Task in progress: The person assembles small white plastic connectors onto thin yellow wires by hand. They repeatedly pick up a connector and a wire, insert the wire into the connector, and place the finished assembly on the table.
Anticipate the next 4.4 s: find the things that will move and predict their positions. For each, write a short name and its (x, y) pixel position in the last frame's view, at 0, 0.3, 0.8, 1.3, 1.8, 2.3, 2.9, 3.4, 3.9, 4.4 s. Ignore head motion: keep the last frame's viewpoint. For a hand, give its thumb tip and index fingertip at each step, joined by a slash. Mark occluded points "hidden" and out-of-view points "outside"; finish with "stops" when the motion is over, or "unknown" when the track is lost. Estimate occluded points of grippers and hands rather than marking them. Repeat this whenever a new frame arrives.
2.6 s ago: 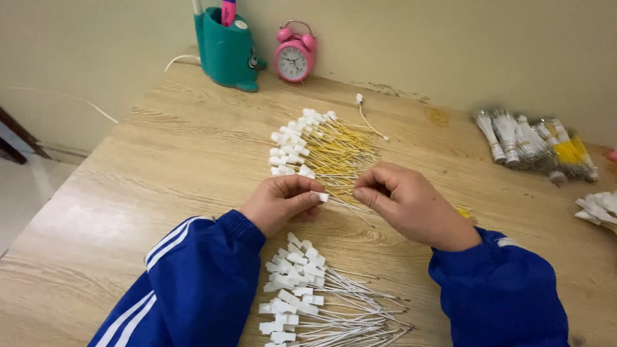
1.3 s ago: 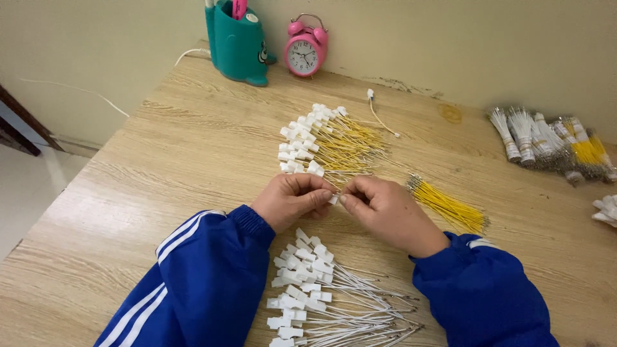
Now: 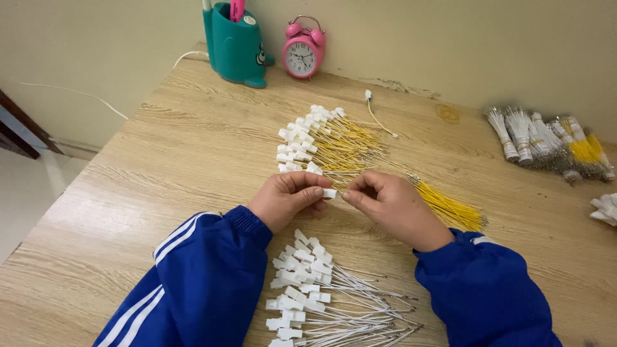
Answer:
white connector with white wire: (330, 194) (330, 194) (332, 195) (331, 194) (328, 187) (310, 169) hidden hidden hidden hidden
thin yellow wire: (340, 193) (341, 194) (342, 194) (339, 193) (336, 185) (339, 174) hidden hidden hidden hidden
white connector with white wire: hidden hidden hidden hidden hidden (317, 249) (319, 246) (338, 212) (337, 201) (321, 185)
left hand: (322, 191)/(328, 184) (321, 191)/(327, 184) (323, 193)/(329, 185) (323, 191)/(328, 185) (321, 183)/(325, 176) (303, 164)/(305, 159) (320, 178)/(324, 170) (324, 183)/(331, 180) (335, 197)/(337, 188) (314, 181)/(319, 174)
right hand: (348, 193)/(349, 194) (348, 195)/(348, 198) (348, 192)/(346, 196) (340, 194)/(345, 198) (338, 189)/(340, 190) (318, 263)/(327, 250) (322, 255)/(333, 250) (339, 223)/(344, 217) (334, 215)/(338, 197) (412, 178)/(418, 175)

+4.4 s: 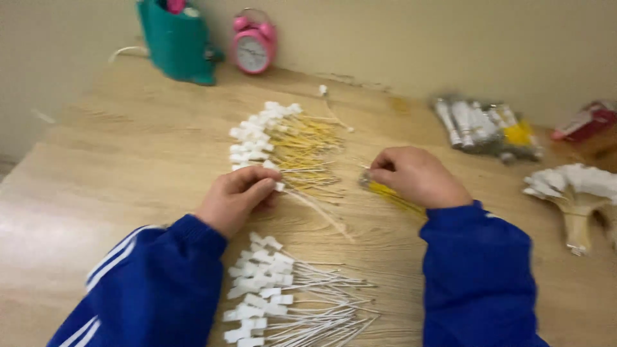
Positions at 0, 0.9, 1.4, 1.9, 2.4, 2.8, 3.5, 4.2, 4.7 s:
thin yellow wire: hidden hidden hidden (384, 170) (337, 171) (312, 181) (298, 190) stops
left hand: (271, 183)/(276, 175) (274, 185)/(280, 179) (275, 185)/(281, 180) (275, 186)/(280, 180) (278, 189)/(283, 181) (282, 192)/(285, 183) (281, 189)/(286, 179) stops
right hand: (368, 173)/(373, 170) (387, 175)/(392, 175) (380, 178)/(385, 176) (390, 165)/(391, 167) (347, 174)/(344, 173) (324, 182)/(323, 182) (304, 193)/(307, 193) (310, 188)/(313, 187) (304, 188)/(307, 191)

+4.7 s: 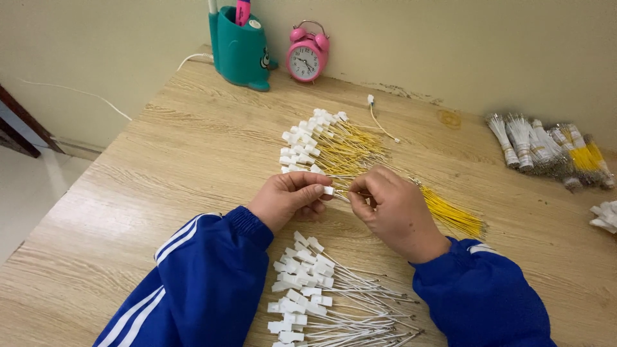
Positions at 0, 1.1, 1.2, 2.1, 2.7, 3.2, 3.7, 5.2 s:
white connector with white wire: (329, 191) (332, 195) (332, 196) (315, 171) (323, 174) hidden hidden hidden
thin yellow wire: hidden hidden hidden hidden (375, 196) (378, 188) (387, 159) (326, 231)
left hand: (324, 189)/(329, 182) (326, 193)/(332, 186) (326, 194)/(332, 186) (308, 169)/(311, 164) (321, 183)/(322, 165) (319, 184)/(322, 171) (322, 182)/(325, 172) (324, 186)/(328, 176)
right hand: (351, 192)/(353, 195) (346, 197)/(349, 198) (345, 198)/(348, 200) (388, 176)/(391, 170) (383, 202)/(383, 199) (386, 189)/(386, 187) (395, 164)/(392, 163) (322, 243)/(329, 238)

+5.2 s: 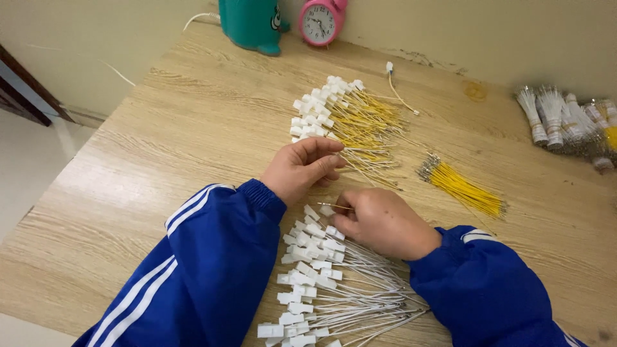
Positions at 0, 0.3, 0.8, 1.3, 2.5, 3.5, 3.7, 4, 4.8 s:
thin yellow wire: (337, 206) (363, 180) (363, 178) (359, 165) (359, 167) stops
white connector with white wire: (327, 211) (346, 176) (346, 175) (343, 168) stops
left hand: (337, 159)/(341, 148) (342, 161)/(349, 159) (343, 170)/(349, 167) (338, 168)/(346, 159) stops
right hand: (332, 218)/(340, 214) (348, 188)/(358, 182) (353, 182)/(356, 173) (369, 165)/(363, 162) (371, 172)/(373, 171) (369, 173)/(369, 174) (368, 173)/(368, 174) (368, 171)/(368, 174) (368, 174)/(357, 169)

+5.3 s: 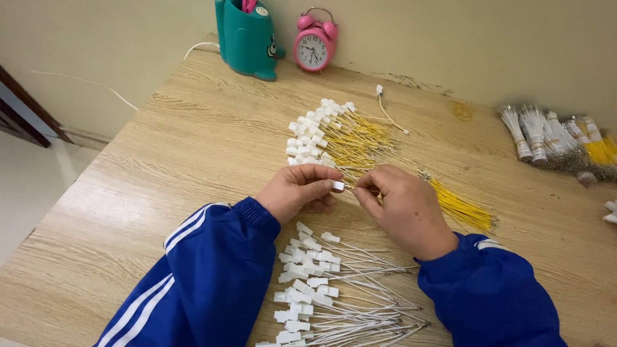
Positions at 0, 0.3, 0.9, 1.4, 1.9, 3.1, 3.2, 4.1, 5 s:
thin yellow wire: (351, 186) (352, 187) (350, 189) (347, 169) hidden hidden hidden hidden hidden
white connector with white wire: (338, 185) (340, 185) (341, 189) (322, 158) (322, 157) hidden hidden hidden hidden
white connector with white wire: (330, 237) (330, 237) (330, 237) (330, 237) (331, 232) (337, 181) (338, 182) (336, 183) (335, 186)
thin yellow wire: hidden hidden hidden hidden hidden hidden hidden (430, 174) (439, 146)
left hand: (331, 185)/(339, 176) (333, 185)/(340, 176) (336, 189)/(341, 180) (312, 158)/(316, 151) (319, 162)/(317, 139) (335, 182)/(339, 172) (335, 184)/(339, 173) (333, 185)/(338, 175) (332, 188)/(338, 178)
right hand: (358, 190)/(358, 189) (357, 190)/(360, 191) (351, 189)/(353, 192) (344, 198)/(348, 196) (340, 238)/(352, 237) (355, 190)/(356, 188) (358, 190)/(361, 187) (437, 175)/(438, 175) (442, 153)/(444, 154)

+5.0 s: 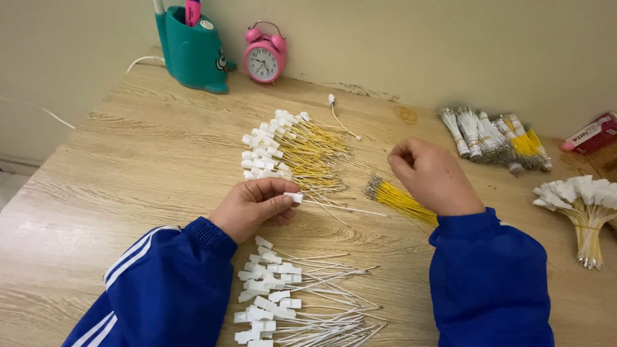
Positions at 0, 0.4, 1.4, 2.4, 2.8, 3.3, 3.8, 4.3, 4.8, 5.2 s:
thin yellow wire: (388, 152) (318, 191) (309, 195) stops
right hand: (391, 159)/(393, 159) (331, 191)/(325, 190) (318, 196)/(314, 198) (318, 200)/(318, 199) (318, 199)/(319, 199) (314, 202)/(314, 203) stops

